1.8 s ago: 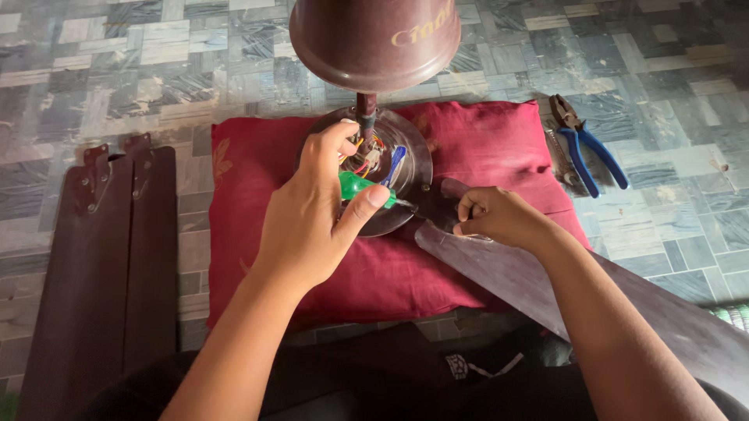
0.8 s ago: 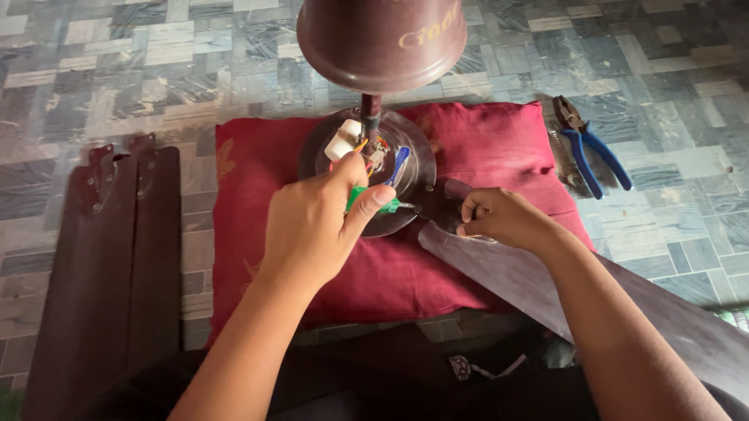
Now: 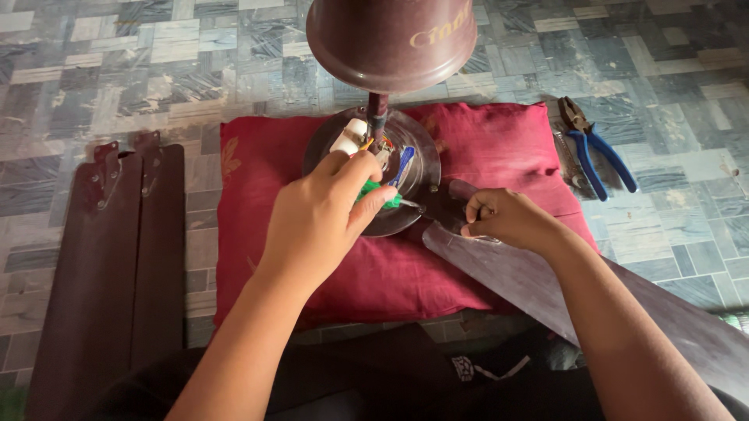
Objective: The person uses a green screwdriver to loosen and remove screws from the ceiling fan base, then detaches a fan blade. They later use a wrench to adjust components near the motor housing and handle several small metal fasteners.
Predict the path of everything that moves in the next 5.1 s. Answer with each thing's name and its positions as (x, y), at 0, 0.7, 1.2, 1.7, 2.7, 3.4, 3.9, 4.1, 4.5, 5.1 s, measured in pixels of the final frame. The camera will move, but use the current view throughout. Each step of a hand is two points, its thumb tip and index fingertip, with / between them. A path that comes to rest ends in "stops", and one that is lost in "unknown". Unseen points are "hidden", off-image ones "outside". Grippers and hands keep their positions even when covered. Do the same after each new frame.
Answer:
green screwdriver: (382, 195) (384, 193) (386, 194) (396, 198) (458, 184) (427, 192) (411, 193) (397, 187) (416, 194) (427, 207)
left hand: (391, 192)/(365, 181) (375, 203)/(376, 157) (393, 192)/(373, 174) (396, 201)/(386, 163) (466, 194)/(455, 177) (443, 204)/(419, 182) (433, 192)/(395, 184) (419, 180)/(387, 171) (430, 193)/(434, 141) (455, 210)/(423, 186)

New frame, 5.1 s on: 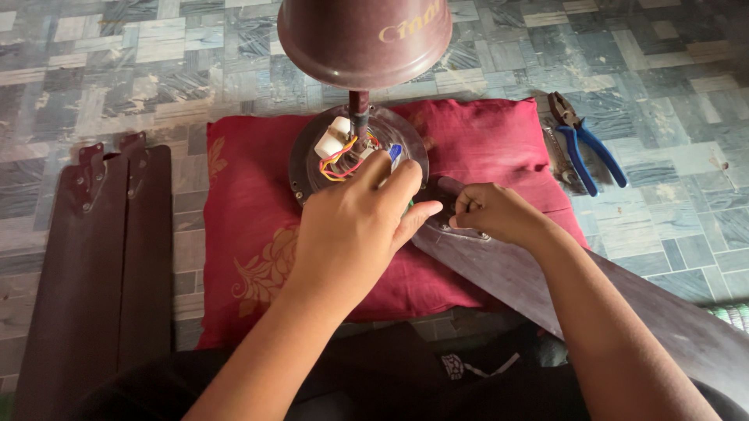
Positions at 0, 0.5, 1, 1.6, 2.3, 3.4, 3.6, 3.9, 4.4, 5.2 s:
green screwdriver: (410, 205) (403, 200) (402, 193) (383, 193) (396, 197) (400, 222) (393, 209) (399, 209) (408, 208) (396, 205)
left hand: (438, 208)/(404, 184) (403, 214)/(409, 153) (412, 202)/(413, 148) (425, 208)/(374, 119) (410, 209)/(396, 153) (426, 225)/(399, 204) (428, 199)/(384, 190) (446, 217)/(384, 168) (425, 219)/(407, 183) (422, 218)/(394, 154)

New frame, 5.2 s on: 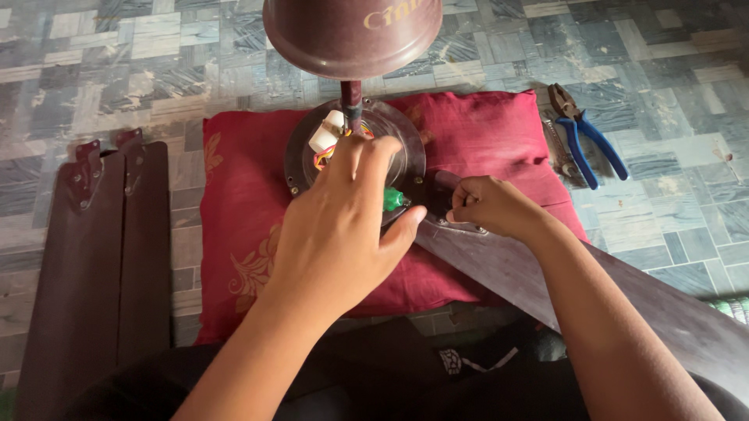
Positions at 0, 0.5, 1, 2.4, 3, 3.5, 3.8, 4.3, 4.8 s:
green screwdriver: (391, 199) (403, 203) (390, 200) (391, 203) (396, 203) (387, 202) (392, 200) (361, 177) (353, 186)
left hand: (417, 212)/(388, 147) (408, 212)/(399, 184) (416, 209)/(370, 165) (410, 206)/(374, 182) (401, 218)/(393, 173) (408, 219)/(357, 204) (396, 212)/(358, 198) (356, 176)/(322, 164) (348, 182)/(313, 177)
right hand: (450, 219)/(461, 216) (450, 217)/(459, 216) (450, 217)/(459, 215) (449, 218)/(461, 214) (448, 216)/(459, 214) (448, 216)/(459, 213) (447, 215)/(458, 212) (446, 215)/(456, 213) (419, 215)/(423, 189)

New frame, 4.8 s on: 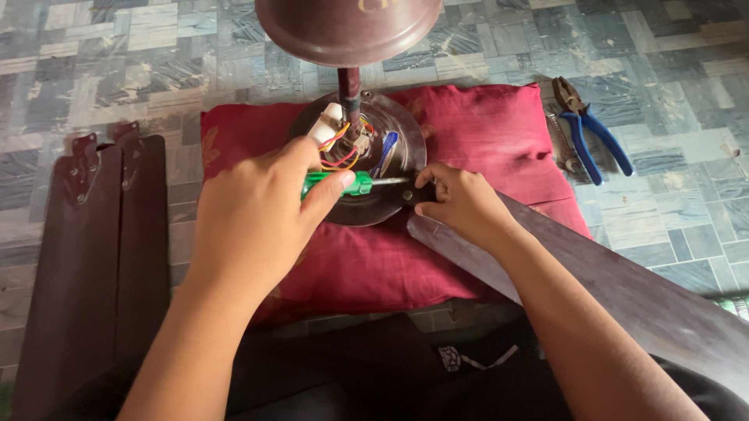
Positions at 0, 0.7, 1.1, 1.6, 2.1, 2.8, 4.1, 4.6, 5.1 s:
green screwdriver: (352, 182) (361, 190) (375, 192) (382, 192) (383, 190) (388, 191) (397, 201) (368, 176) (356, 176)
left hand: (347, 179)/(311, 174) (384, 198)/(350, 177) (402, 197)/(363, 180) (407, 198)/(369, 180) (399, 194)/(369, 172) (406, 194)/(377, 174) (411, 199)/(362, 201) (371, 160)/(329, 168) (353, 157)/(320, 156)

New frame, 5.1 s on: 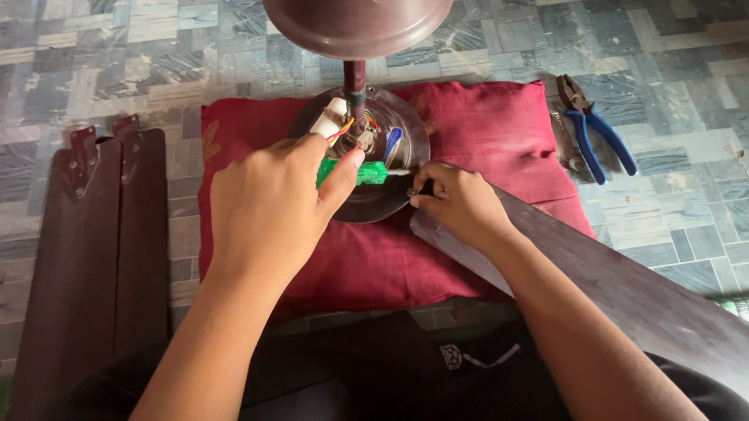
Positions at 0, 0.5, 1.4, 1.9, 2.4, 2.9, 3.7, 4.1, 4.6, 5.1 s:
green screwdriver: (360, 173) (356, 177) (350, 178) (347, 178) (342, 175) (340, 175) (342, 176) (342, 177) (343, 177) (356, 177)
handful of small metal fasteners: hidden hidden (446, 187) (457, 192) (458, 186) hidden hidden (454, 195) (461, 194) hidden
left hand: (358, 153)/(324, 152) (352, 158)/(316, 167) (341, 157)/(308, 172) (339, 157)/(305, 177) (333, 154)/(292, 183) (331, 153)/(287, 187) (332, 155)/(290, 186) (333, 155)/(293, 187) (335, 157)/(295, 184) (345, 159)/(317, 167)
right hand: (414, 204)/(423, 190) (417, 202)/(423, 186) (467, 161)/(434, 161) (453, 168)/(426, 159) (455, 157)/(442, 160) (411, 209)/(415, 183) (438, 178)/(437, 183) (477, 144)/(431, 171) (452, 171)/(417, 168) (464, 142)/(468, 167)

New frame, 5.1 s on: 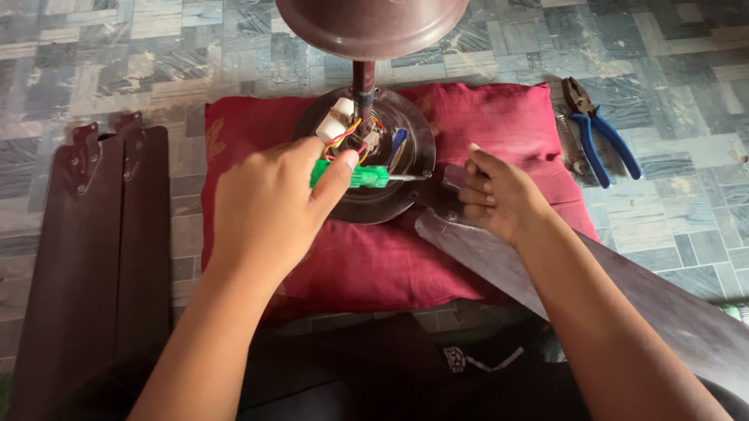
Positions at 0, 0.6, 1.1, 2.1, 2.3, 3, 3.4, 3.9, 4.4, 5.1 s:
green screwdriver: (362, 175) (366, 176) (365, 178) (367, 173) (373, 174) (380, 153) (377, 159) (379, 161) (389, 167) (418, 161)
left hand: (351, 157)/(322, 165) (356, 158)/(325, 164) (358, 160)/(331, 158) (356, 159)/(336, 130) (362, 159)/(343, 126) (376, 165)/(362, 125) (385, 172)/(377, 138) (384, 175)/(379, 144) (400, 181)/(390, 147) (426, 168)/(403, 154)
right hand: (469, 142)/(473, 167) (447, 184)/(462, 162) (443, 179)/(460, 162) (452, 177)/(462, 168) (442, 179)/(440, 155) (428, 182)/(427, 174) (447, 190)/(448, 157) (457, 180)/(453, 168) (450, 186)/(452, 168) (449, 185)/(451, 167)

